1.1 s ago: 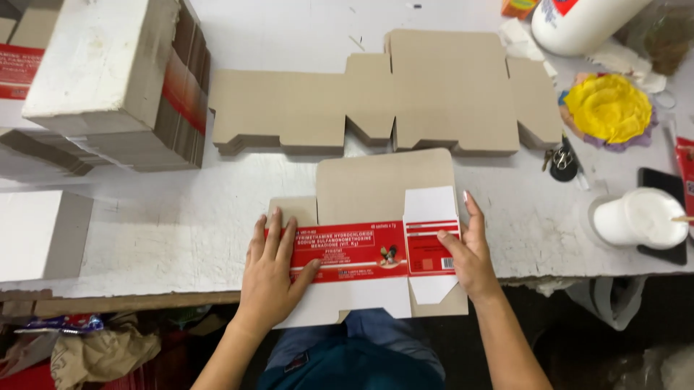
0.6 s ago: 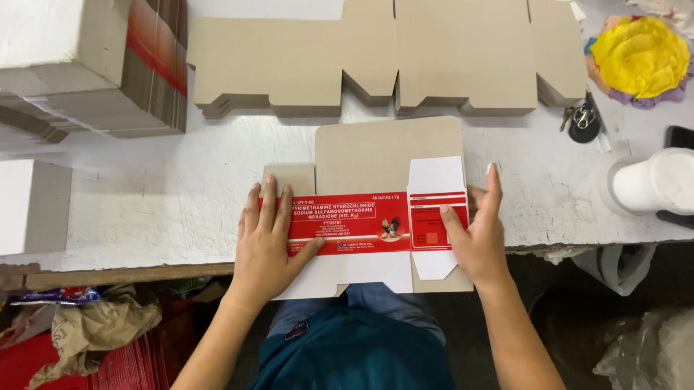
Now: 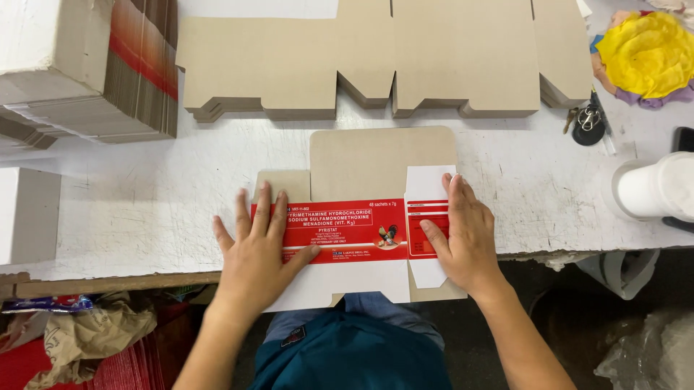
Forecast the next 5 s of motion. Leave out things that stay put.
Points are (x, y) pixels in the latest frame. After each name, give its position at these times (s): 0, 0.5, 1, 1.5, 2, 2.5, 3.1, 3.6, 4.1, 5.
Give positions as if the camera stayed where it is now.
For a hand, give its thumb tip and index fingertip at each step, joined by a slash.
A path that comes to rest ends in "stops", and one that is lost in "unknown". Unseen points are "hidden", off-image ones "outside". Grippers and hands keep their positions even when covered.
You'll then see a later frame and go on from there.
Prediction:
red and white printed carton: (418, 54) (418, 54) (421, 38) (365, 226) (364, 221) (357, 222) (364, 218) (358, 213) (369, 217) (369, 219)
left hand: (321, 248)/(286, 194) (430, 281)/(429, 230) (430, 284)/(429, 234) (425, 295)/(432, 269) (383, 271)/(385, 253) (274, 280)/(257, 251) (311, 269)/(287, 222) (326, 299)/(299, 228) (330, 320)/(308, 244) (332, 322)/(303, 252)
right hand: (425, 222)/(461, 174) (441, 177)/(456, 119) (437, 73)/(436, 32) (421, 251)/(428, 206) (409, 235)/(428, 191) (429, 225)/(455, 174) (410, 240)/(443, 175) (459, 227)/(486, 172) (661, 214)/outside (660, 205)/outside

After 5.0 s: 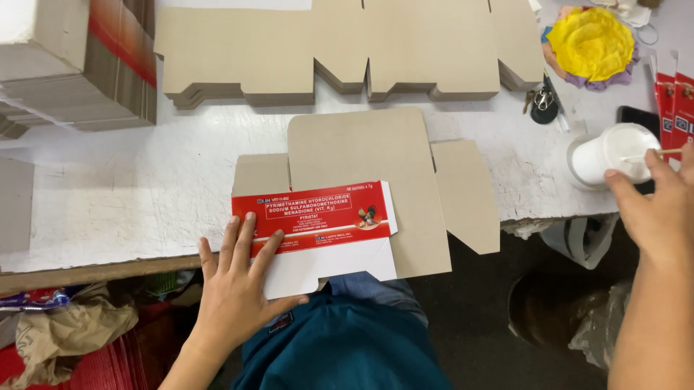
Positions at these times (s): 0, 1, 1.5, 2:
right hand: (608, 179)/(644, 158) (402, 210)/(387, 198) (412, 237)/(389, 226) (467, 214)/(485, 174)

